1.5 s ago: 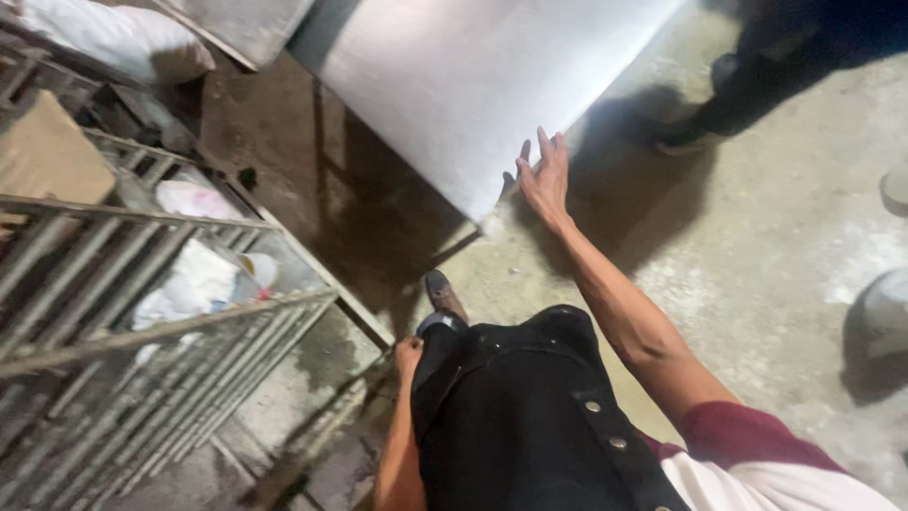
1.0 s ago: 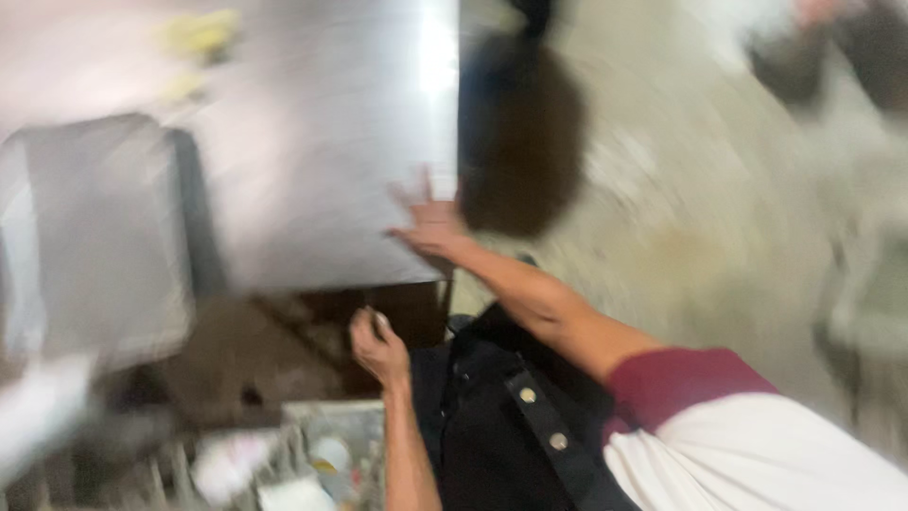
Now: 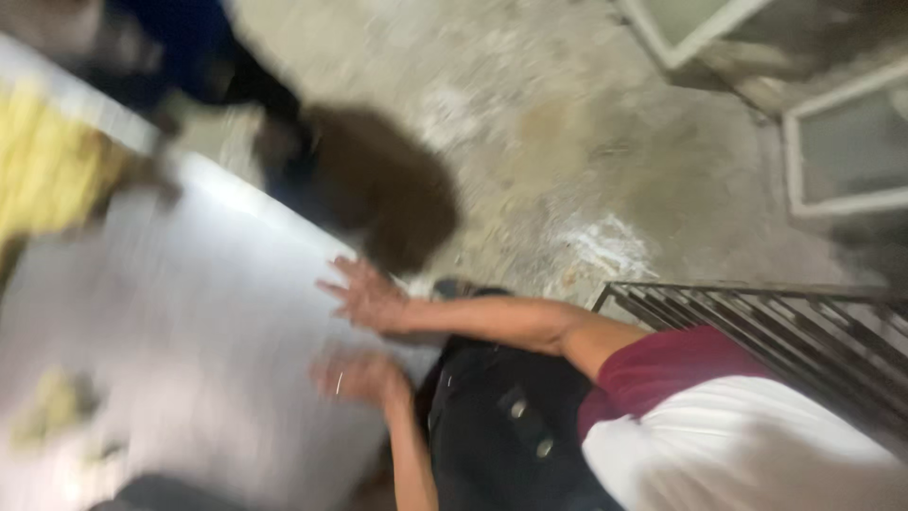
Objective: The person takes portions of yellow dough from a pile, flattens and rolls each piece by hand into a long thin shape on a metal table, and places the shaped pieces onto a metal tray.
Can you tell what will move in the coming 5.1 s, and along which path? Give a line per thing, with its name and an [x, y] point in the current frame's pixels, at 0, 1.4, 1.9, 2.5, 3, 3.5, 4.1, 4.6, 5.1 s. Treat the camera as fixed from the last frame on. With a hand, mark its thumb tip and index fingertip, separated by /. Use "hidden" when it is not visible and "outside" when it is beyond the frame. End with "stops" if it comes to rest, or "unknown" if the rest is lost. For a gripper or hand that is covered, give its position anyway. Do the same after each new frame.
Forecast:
cluster of yellow dough balls: hidden hidden outside [19, 281] [187, 307] [196, 317] stops
yellow dough piece: hidden hidden hidden hidden hidden hidden [104, 281] [55, 373] [349, 407]
left hand: [361, 347]/[332, 348] outside unknown
right hand: [345, 318]/[327, 283] [317, 298]/[320, 254] [331, 292]/[332, 248] [338, 305]/[340, 263] [325, 300]/[330, 257] [323, 302]/[330, 258] [331, 310]/[336, 265] [339, 316]/[347, 270] [339, 369]/[368, 388]

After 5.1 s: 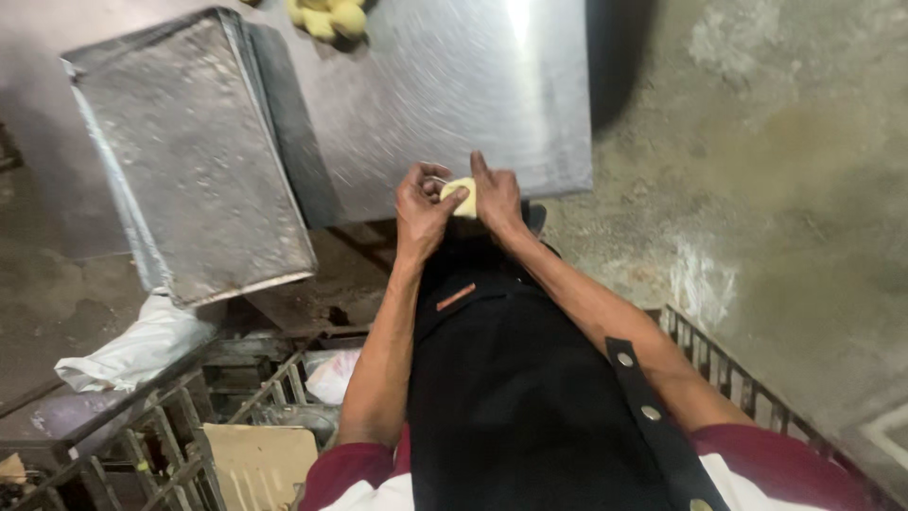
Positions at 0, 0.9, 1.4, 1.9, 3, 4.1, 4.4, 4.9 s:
yellow dough piece: [460, 197] [510, 159] [477, 160] [474, 146] [504, 163] [492, 141] [500, 149] [503, 139]
left hand: [464, 192]/[448, 175] [504, 166]/[494, 144] [553, 112]/[532, 80] [510, 115]/[478, 71] [530, 128]/[506, 130] [528, 92]/[523, 66] [507, 118]/[501, 80] [504, 116]/[498, 105]
right hand: [476, 157]/[476, 195] [508, 131]/[539, 144] [590, 175]/[584, 173] [480, 208]/[487, 191] [471, 239]/[465, 192] [513, 179]/[516, 163] [508, 121]/[518, 89] [511, 120]/[520, 113]

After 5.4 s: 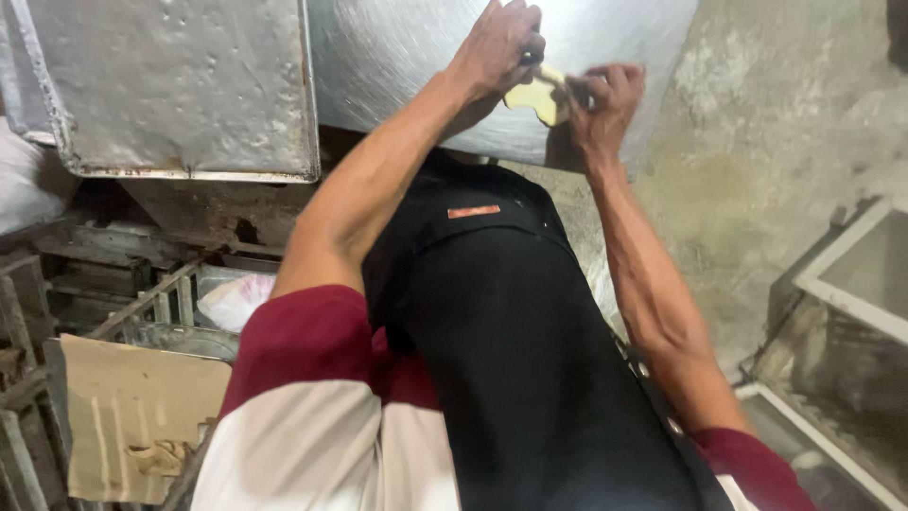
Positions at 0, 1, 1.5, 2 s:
left hand: [541, 57]/[534, 46] [517, 75]/[523, 54] [512, 82]/[516, 60] [502, 90]/[499, 67]
right hand: [560, 74]/[574, 66] [544, 78]/[552, 62] [554, 99]/[565, 88] [541, 103]/[562, 97]

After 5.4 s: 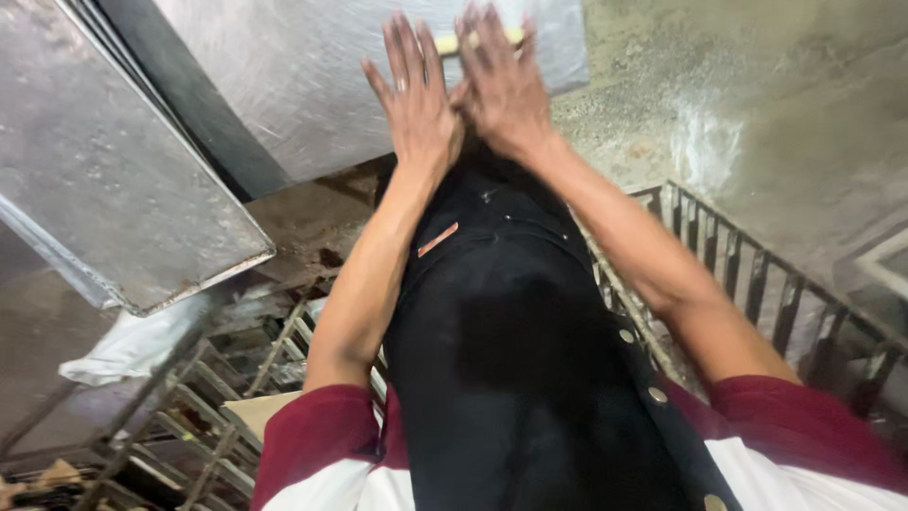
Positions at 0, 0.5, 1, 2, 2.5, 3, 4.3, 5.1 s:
yellow dough piece: [468, 43] [448, 46] [450, 19] [127, 89] outside outside outside outside
yellow dough piece: hidden hidden hidden hidden hidden hidden [425, 47] [459, 28]
left hand: [461, 81]/[416, 27] [462, 97]/[422, 17] [456, 62]/outside [195, 114]/[182, 111] outside outside [442, 40]/[429, 40] outside
right hand: [456, 83]/[464, 20] [478, 92]/[488, 19] [479, 73]/outside [190, 4]/outside unknown

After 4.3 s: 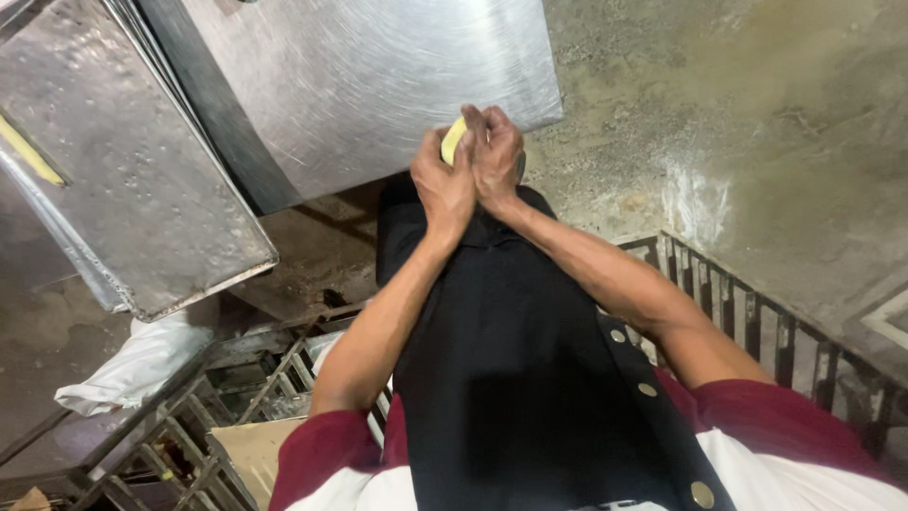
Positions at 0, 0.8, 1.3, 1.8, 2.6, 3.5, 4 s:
yellow dough piece: [455, 139] [483, 125] [472, 125] [462, 120] [462, 122] [463, 110] [458, 111]
left hand: [471, 135]/[459, 134] [510, 50]/[483, 44] [491, 58]/[475, 44] [483, 80]/[461, 37] [458, 104]/[456, 95] [451, 110]/[443, 107] [446, 116]/[436, 105]
right hand: [468, 111]/[476, 138] [568, 100]/[563, 85] [480, 164]/[483, 147] [445, 193]/[453, 159] [471, 108]/[475, 96] [468, 115]/[476, 99] [466, 114]/[478, 90]

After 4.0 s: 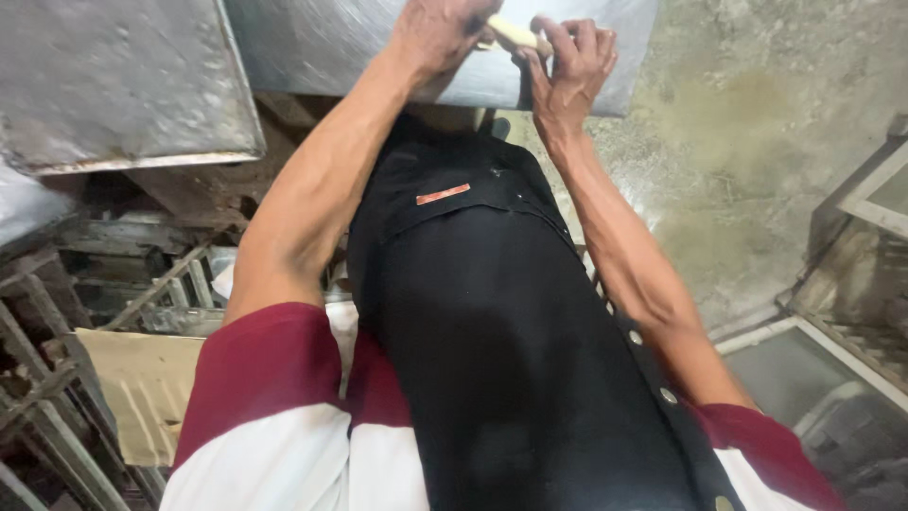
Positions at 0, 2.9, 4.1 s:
yellow dough piece: [512, 34] [515, 56] hidden
left hand: [495, 34]/[489, 15] [525, 100]/[528, 27] unknown
right hand: [522, 43]/[548, 20] [507, 105]/[550, 44] unknown

